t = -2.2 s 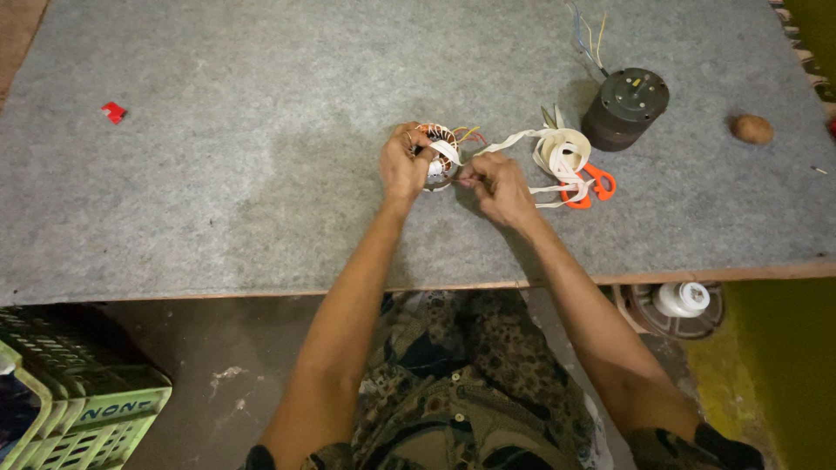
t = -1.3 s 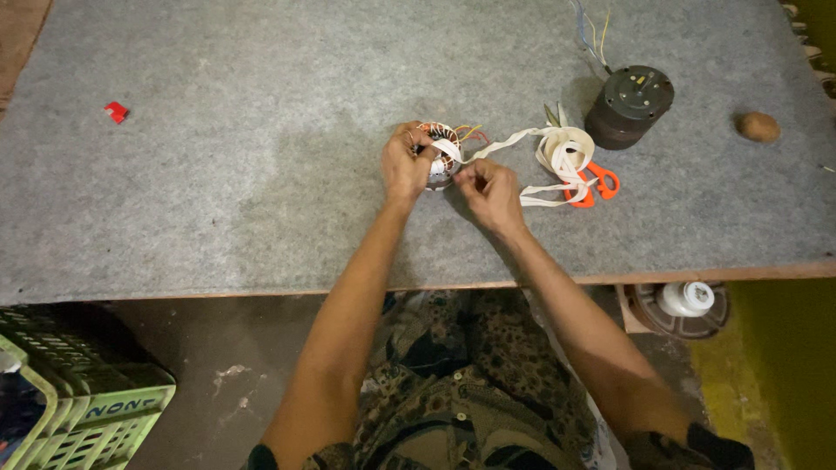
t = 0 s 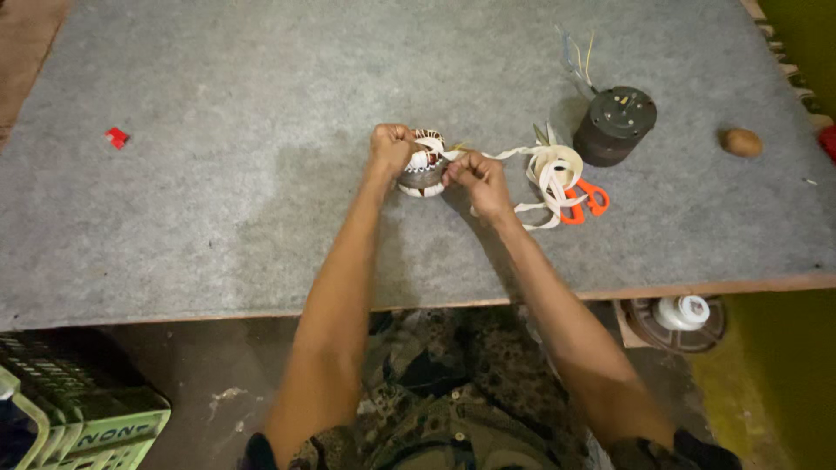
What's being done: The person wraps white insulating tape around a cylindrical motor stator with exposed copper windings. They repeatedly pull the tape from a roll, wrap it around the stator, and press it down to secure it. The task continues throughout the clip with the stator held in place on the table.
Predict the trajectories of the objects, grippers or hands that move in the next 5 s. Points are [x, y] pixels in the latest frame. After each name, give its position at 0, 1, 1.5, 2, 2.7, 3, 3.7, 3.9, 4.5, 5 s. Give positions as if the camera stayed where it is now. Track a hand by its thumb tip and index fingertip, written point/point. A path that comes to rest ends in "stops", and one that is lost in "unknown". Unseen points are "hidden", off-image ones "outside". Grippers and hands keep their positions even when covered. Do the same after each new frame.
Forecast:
left hand: [418, 149]/[417, 150] [408, 141]/[413, 145] [409, 144]/[411, 146] [411, 146]/[412, 147] [416, 146]/[412, 148] [415, 147]/[412, 148] [417, 147]/[413, 149] [417, 148]/[413, 149] [425, 157]/[422, 157] [429, 167]/[426, 164]
right hand: [453, 169]/[454, 177] [443, 165]/[450, 165] [439, 169]/[446, 169] [436, 170]/[444, 171] [437, 171]/[443, 171] [437, 170]/[443, 171] [437, 170]/[443, 171] [436, 171]/[443, 173] [441, 184]/[443, 180] [446, 191]/[452, 186]

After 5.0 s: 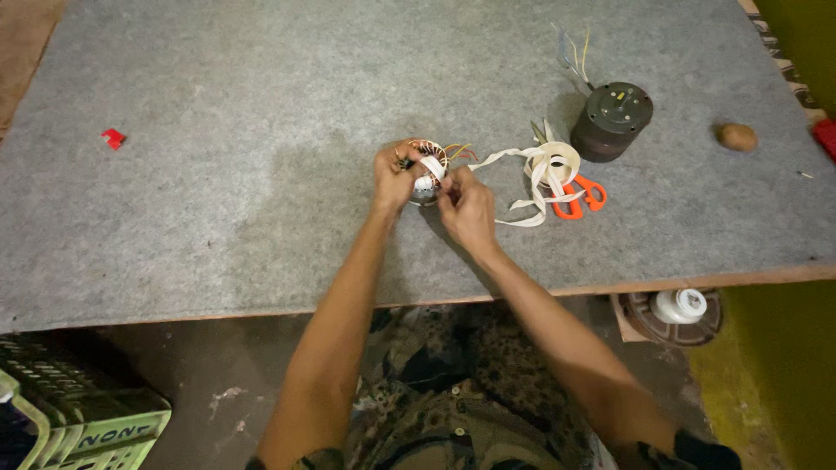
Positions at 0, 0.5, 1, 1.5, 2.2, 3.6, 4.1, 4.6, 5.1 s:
strip of white insulating tape: [490, 159] [481, 164] [492, 157] [452, 213] [452, 215] [454, 208] [454, 197] [502, 134] [459, 204]
left hand: [428, 165]/[425, 162] [427, 171]/[425, 166] [425, 177]/[426, 172] [427, 184]/[424, 178] stops
right hand: [445, 190]/[451, 186] [443, 206]/[446, 193] [436, 194]/[450, 186] [433, 170]/[421, 162] [434, 166]/[420, 167] [423, 160]/[422, 154] [436, 112]/[434, 112] unknown

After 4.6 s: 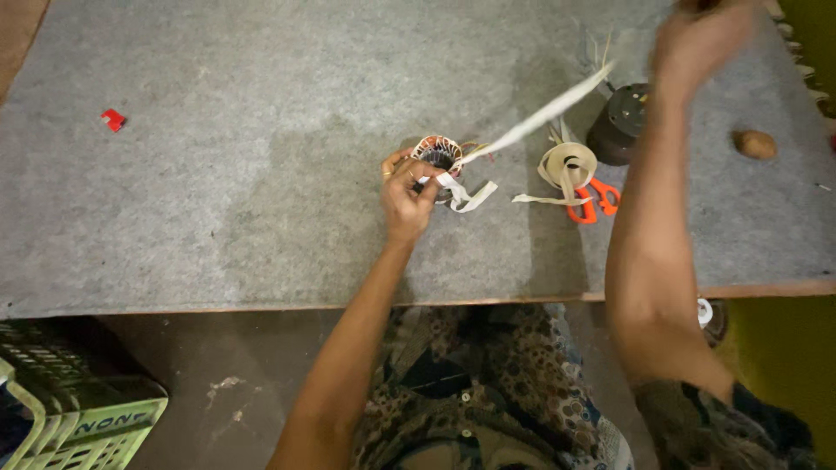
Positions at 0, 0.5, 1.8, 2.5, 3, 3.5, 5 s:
strip of white insulating tape: [522, 128] [473, 197] [489, 145] [490, 144] [491, 146] [491, 142] [447, 115]

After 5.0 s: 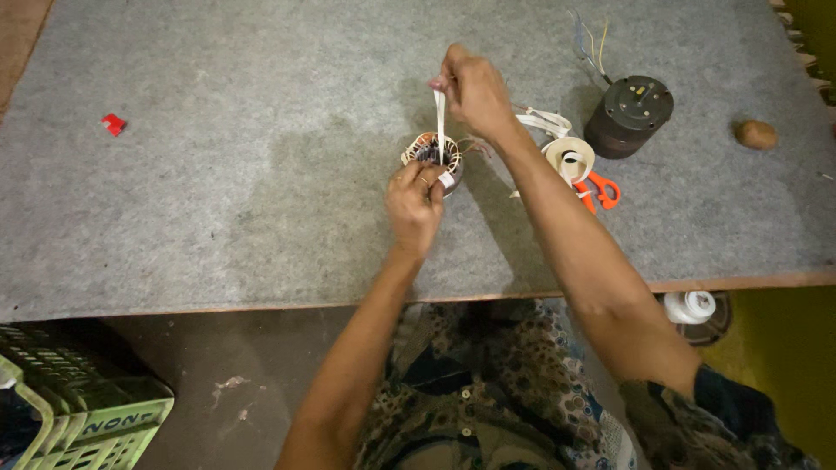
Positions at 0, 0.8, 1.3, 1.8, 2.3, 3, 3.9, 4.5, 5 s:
strip of white insulating tape: [440, 115] [441, 94] [425, 125] [423, 126] [430, 123] [418, 124] [425, 126] [427, 121] [434, 116]
left hand: [437, 183]/[441, 168] [439, 145]/[433, 118] [419, 125]/[415, 123] [420, 111]/[414, 118] [423, 131]/[423, 99] [421, 103]/[411, 92] [419, 92]/[417, 86] [443, 160]/[416, 133] [437, 185]/[438, 167]
right hand: [438, 79]/[451, 77] [440, 59]/[448, 62] [450, 132]/[445, 117] [433, 154]/[437, 148] [436, 149]/[432, 140] [431, 161]/[433, 144] [417, 163]/[438, 147] [436, 148]/[437, 142] [433, 138]/[445, 140]

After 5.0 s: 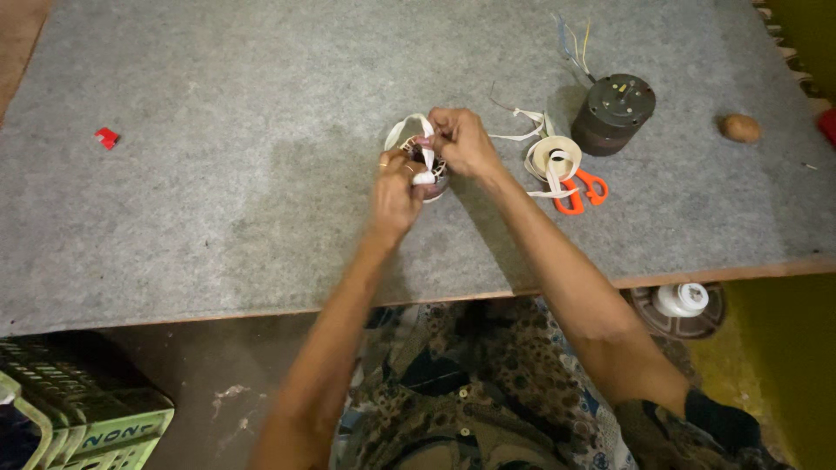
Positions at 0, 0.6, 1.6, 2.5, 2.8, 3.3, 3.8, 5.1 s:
strip of white insulating tape: [418, 120] [427, 119] [435, 118] [432, 118] [434, 116] [432, 116] [432, 114] [423, 106]
left hand: [424, 188]/[424, 171] [455, 207]/[424, 168] [442, 192]/[427, 181] [459, 215]/[421, 138] [431, 202]/[429, 174] [420, 193]/[424, 172] [419, 187]/[422, 170] [456, 190]/[423, 139]
right hand: [417, 141]/[430, 143] [430, 128]/[440, 140] [441, 118]/[440, 133] [434, 122]/[432, 132] [436, 118]/[434, 132] [437, 119]/[434, 133] [432, 119]/[431, 132] [419, 113]/[422, 128]

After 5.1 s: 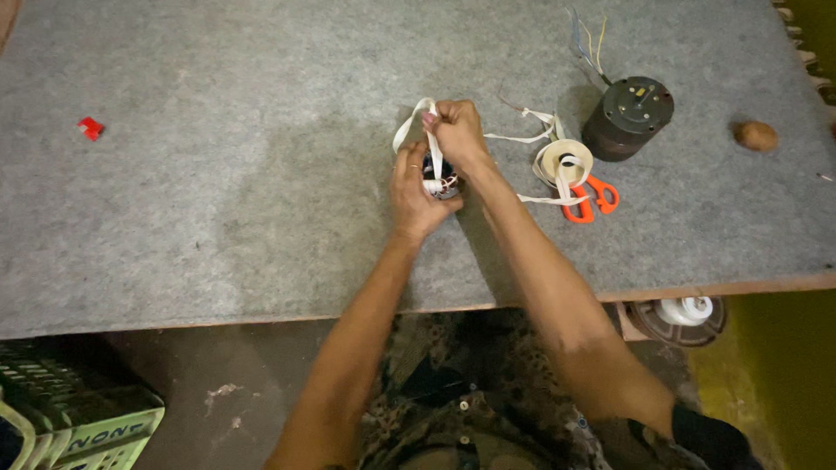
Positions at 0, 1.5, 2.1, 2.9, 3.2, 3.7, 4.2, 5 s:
strip of white insulating tape: [426, 107] [432, 100] [436, 124] [440, 128] [443, 127] stops
thin wire needle: [507, 102] hidden [494, 83] [475, 185] [463, 200] [463, 205] [468, 195] [454, 204]
left hand: [460, 195]/[427, 142] [442, 146]/[436, 148] stops
right hand: [422, 114]/[425, 130] [432, 94]/[423, 91] [481, 94]/[496, 76] [484, 184]/[477, 177] [480, 203]/[475, 197] [482, 207]/[476, 201] [482, 193]/[480, 189] [450, 215]/[466, 198]

